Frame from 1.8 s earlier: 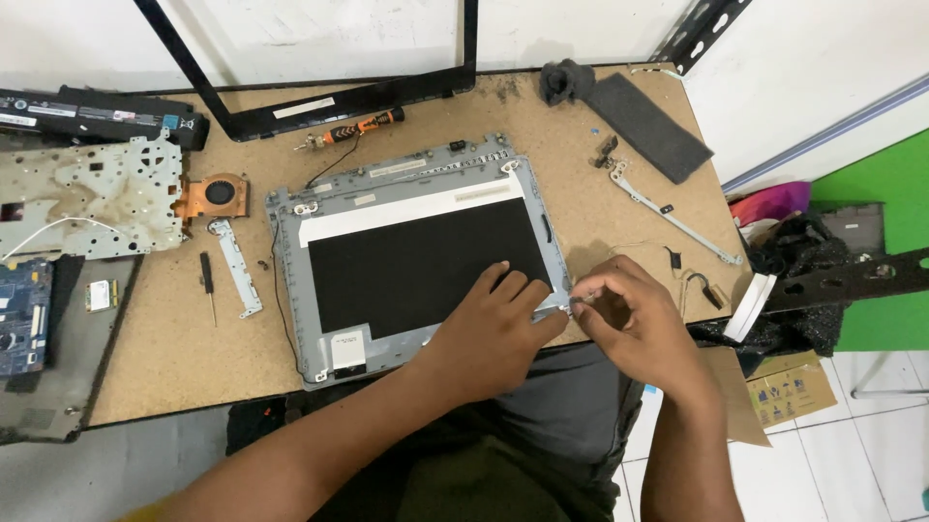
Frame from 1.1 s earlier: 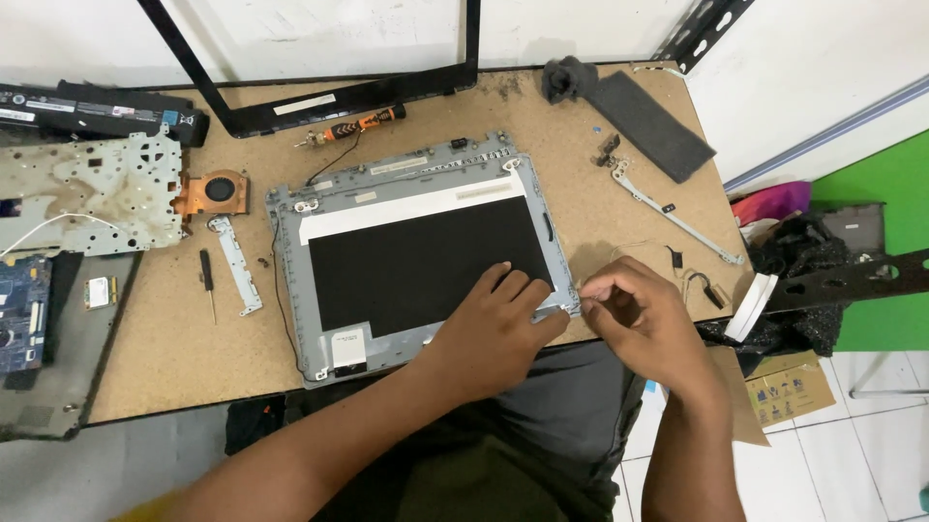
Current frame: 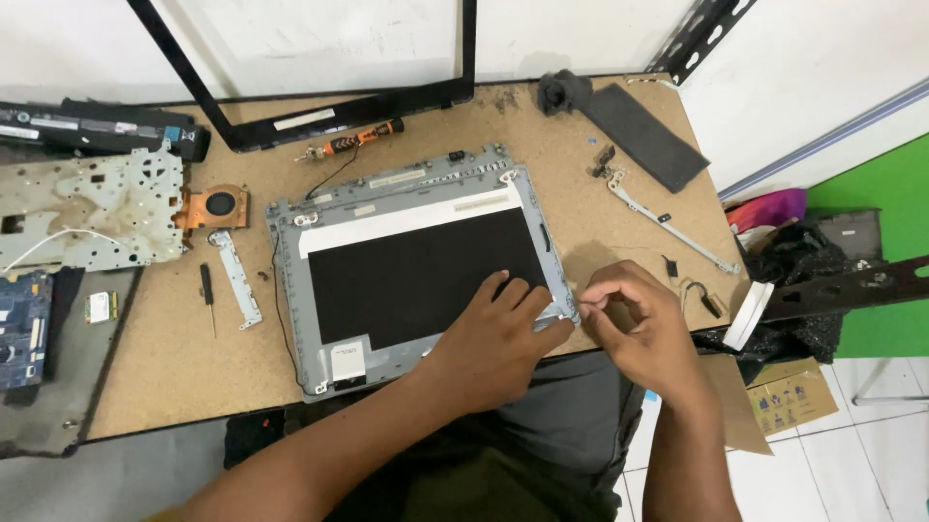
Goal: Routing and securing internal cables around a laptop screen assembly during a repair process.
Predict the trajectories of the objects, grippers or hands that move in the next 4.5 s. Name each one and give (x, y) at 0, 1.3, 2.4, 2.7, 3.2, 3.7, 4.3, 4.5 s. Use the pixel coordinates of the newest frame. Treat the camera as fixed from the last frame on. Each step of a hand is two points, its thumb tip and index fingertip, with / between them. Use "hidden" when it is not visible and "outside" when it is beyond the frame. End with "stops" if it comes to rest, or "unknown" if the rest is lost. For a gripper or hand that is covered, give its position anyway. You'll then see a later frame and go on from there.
thin grey antenna cable: (595, 296) (588, 291) (585, 289) (586, 286) (586, 288) (582, 292) stops
left hand: (535, 334)/(556, 331) (550, 337)/(564, 326) (553, 342)/(565, 322) (551, 339)/(564, 324) (551, 340)/(566, 323) (541, 339)/(557, 323) stops
right hand: (587, 308)/(580, 299) (577, 300)/(580, 296) (574, 298)/(579, 295) (573, 295)/(580, 293) (575, 296)/(582, 291) (571, 306)/(563, 300) (573, 315)/(548, 297) (578, 317)/(549, 289)

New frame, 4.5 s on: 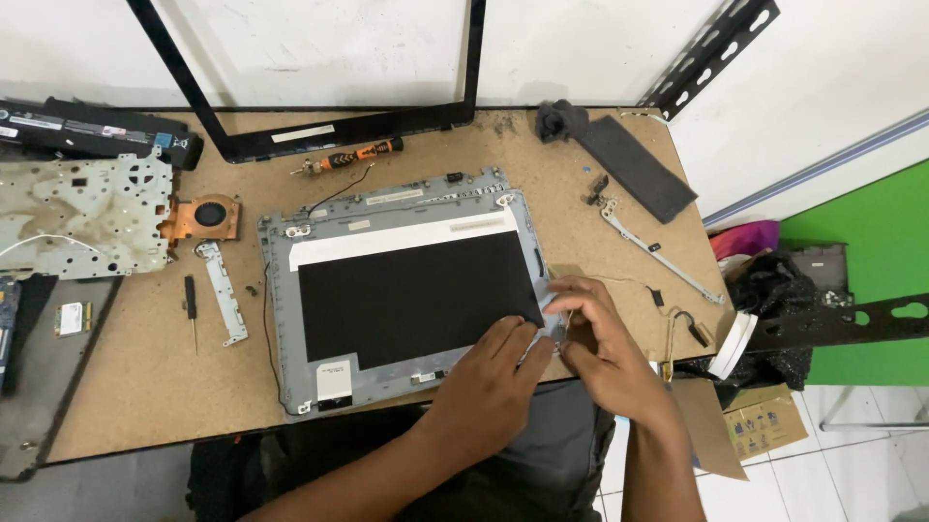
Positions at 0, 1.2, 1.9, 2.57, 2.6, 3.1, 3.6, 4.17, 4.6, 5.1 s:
thin grey antenna cable: (570, 318) (575, 310) (570, 313) (571, 311) (572, 310) (581, 299) stops
left hand: (530, 362)/(550, 341) (529, 364)/(539, 353) (534, 364)/(534, 357) stops
right hand: (571, 344)/(543, 316) (580, 332)/(553, 298) (566, 331)/(551, 310) (568, 337)/(548, 296) (566, 336)/(550, 294) (569, 333)/(561, 342) stops

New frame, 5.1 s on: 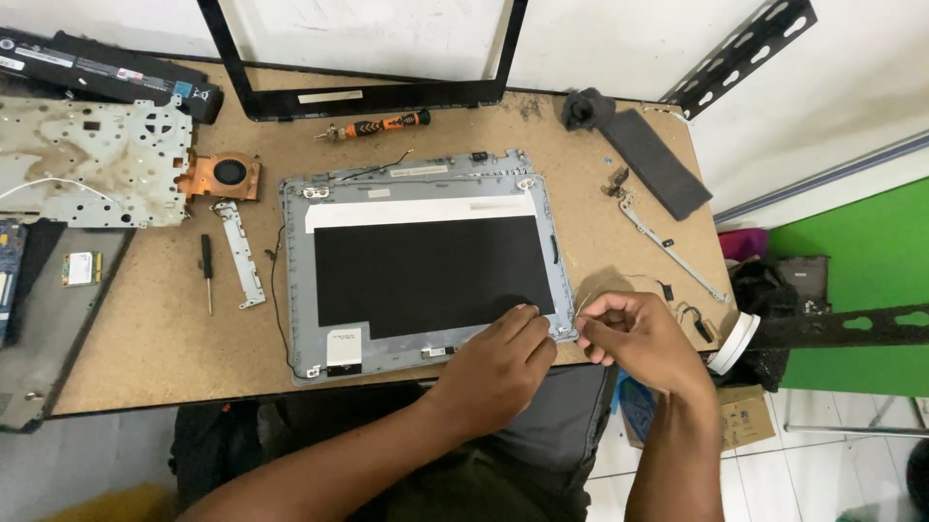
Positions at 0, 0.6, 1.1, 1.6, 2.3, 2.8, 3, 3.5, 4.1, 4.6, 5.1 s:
left hand: (551, 355)/(550, 346) (548, 353)/(549, 346) (548, 351)/(547, 349) (547, 352)/(548, 350) (552, 356)/(547, 348) (551, 353)/(548, 349) (548, 351)/(547, 351) (553, 346)/(549, 346) (572, 287)/(560, 302) stops
right hand: (576, 320)/(576, 334) (578, 323)/(576, 334) (578, 323)/(577, 335) (576, 322)/(574, 335) (596, 314)/(587, 281) (576, 313)/(575, 313) (572, 311)/(574, 312) (580, 309)/(571, 295) (577, 299)/(600, 296) (587, 319)/(592, 310) (580, 316)/(593, 310)

